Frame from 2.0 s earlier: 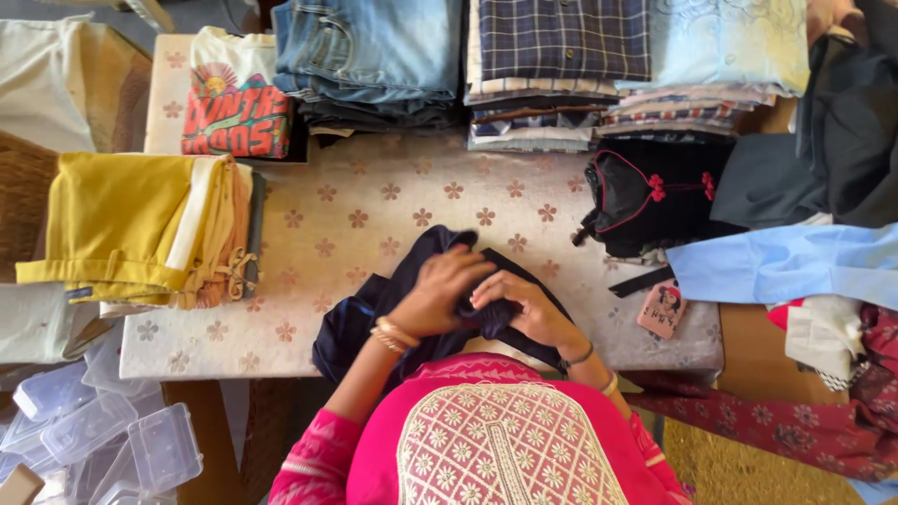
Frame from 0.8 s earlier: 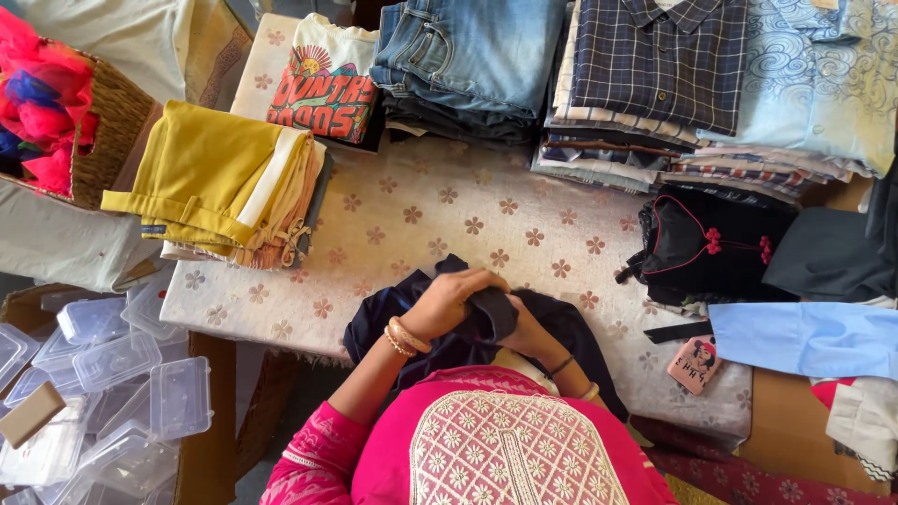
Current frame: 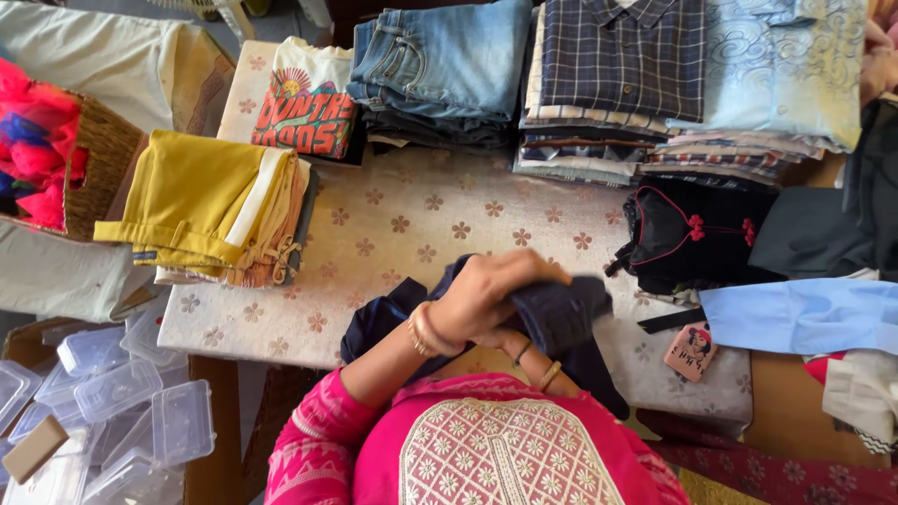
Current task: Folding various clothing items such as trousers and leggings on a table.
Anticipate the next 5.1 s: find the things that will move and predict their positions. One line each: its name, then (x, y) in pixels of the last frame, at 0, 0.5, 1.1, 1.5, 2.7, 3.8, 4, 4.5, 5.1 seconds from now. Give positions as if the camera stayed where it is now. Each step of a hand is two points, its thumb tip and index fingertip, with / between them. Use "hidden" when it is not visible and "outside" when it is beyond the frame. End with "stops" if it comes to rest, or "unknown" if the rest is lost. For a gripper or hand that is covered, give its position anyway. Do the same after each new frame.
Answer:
navy track pants with blue stripes: (540, 320) (487, 300) (515, 283) (509, 282) (479, 288) (465, 292) (466, 293) (487, 276) (495, 283)
left hand: (520, 298)/(551, 273) (347, 253)/(338, 246) (348, 301)/(354, 283) (306, 276)/(306, 264) (346, 216)/(334, 205) (315, 343)/(307, 333) (306, 349)/(305, 337) (350, 247)/(341, 234) (364, 261)/(354, 252)
right hand: (453, 334)/(448, 327) (529, 326)/(528, 313) (571, 348)/(582, 331) (627, 334)/(619, 326) (651, 320)/(652, 322) (615, 384)/(616, 375) (615, 398)/(611, 390) (616, 271)/(623, 265) (545, 266)/(545, 248)

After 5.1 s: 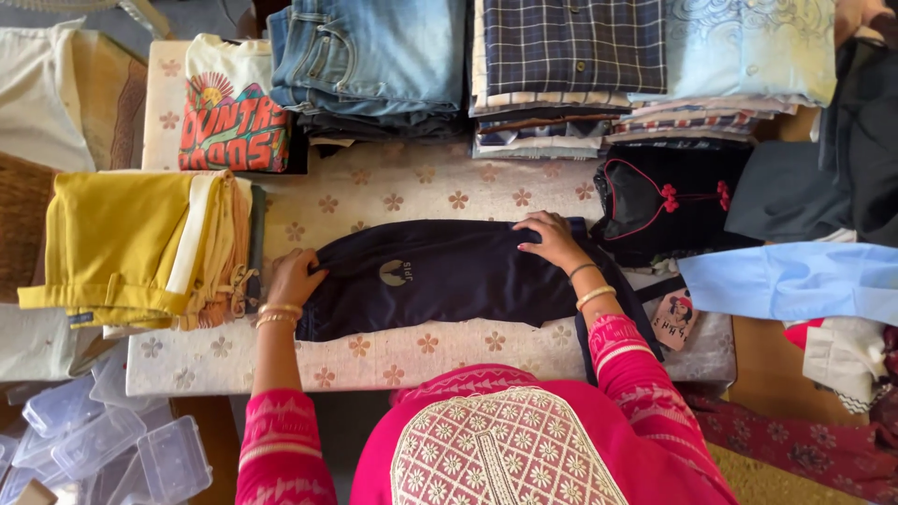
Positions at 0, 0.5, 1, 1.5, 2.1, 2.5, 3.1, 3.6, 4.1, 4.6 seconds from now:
navy track pants with blue stripes: (470, 274) (469, 286) (471, 305) (465, 327) (422, 310) (411, 306) (403, 310) (404, 295) (410, 307) (406, 312)
left hand: (326, 273)/(313, 265) (300, 307)/(290, 304) (269, 338)/(259, 331) (445, 331)/(432, 287) (345, 297)/(335, 292) (312, 294)/(299, 297) (309, 292)/(295, 298) (312, 292)/(298, 301) (315, 293)/(301, 301) (298, 301)/(286, 307)
right hand: (520, 246)/(518, 227) (510, 266)/(513, 257) (549, 292)/(551, 269) (454, 308)/(466, 300) (502, 297)/(505, 283) (513, 253)/(517, 251) (503, 295)/(499, 274) (506, 235)/(511, 238) (497, 309)/(506, 292) (498, 314)/(506, 301)

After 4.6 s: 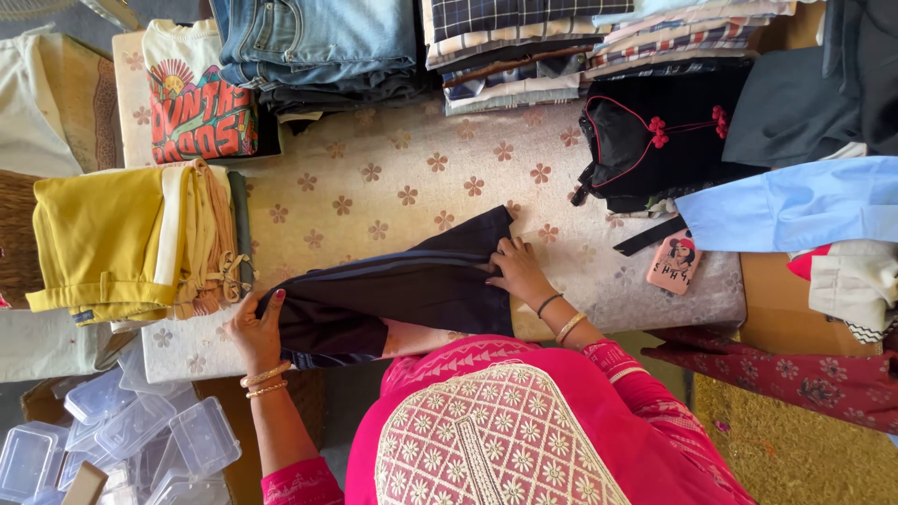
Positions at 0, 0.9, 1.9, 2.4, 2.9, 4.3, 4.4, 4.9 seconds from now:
navy track pants with blue stripes: (393, 290) (418, 297) (563, 319) (614, 286) (597, 282) (531, 236) (542, 239) (549, 258)
left hand: (282, 291)/(272, 298) (304, 307)/(300, 307) (411, 251)/(414, 239) (411, 224)/(388, 207) (391, 255)/(382, 239) (440, 300)/(454, 287) (436, 304)/(451, 290) (462, 299)/(460, 288)
right hand: (489, 284)/(495, 269) (576, 252)/(584, 243) (863, 330)/outside unknown

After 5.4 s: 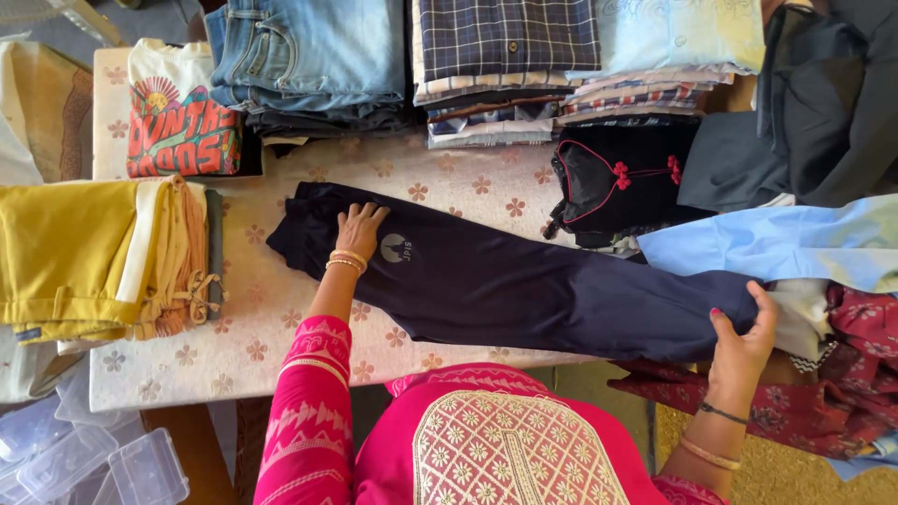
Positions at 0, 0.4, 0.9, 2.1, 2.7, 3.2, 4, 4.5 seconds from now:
navy track pants with blue stripes: (512, 288) (515, 285) (511, 282) (492, 285) (483, 278) (418, 266) stops
left hand: (369, 227)/(386, 207) (385, 208)/(389, 198) (450, 275)/(450, 246) (302, 209)/(287, 202) (297, 243)/(277, 234) (343, 244)/(369, 244) (337, 250)/(325, 227) (331, 241)/(317, 242)
right hand: (713, 312)/(749, 285) (718, 324)/(754, 301) (717, 315)/(727, 298) (682, 304)/(692, 287) (674, 296)/(685, 274) (411, 288)/(403, 245) (508, 256)/(507, 238) (506, 247)/(512, 238)

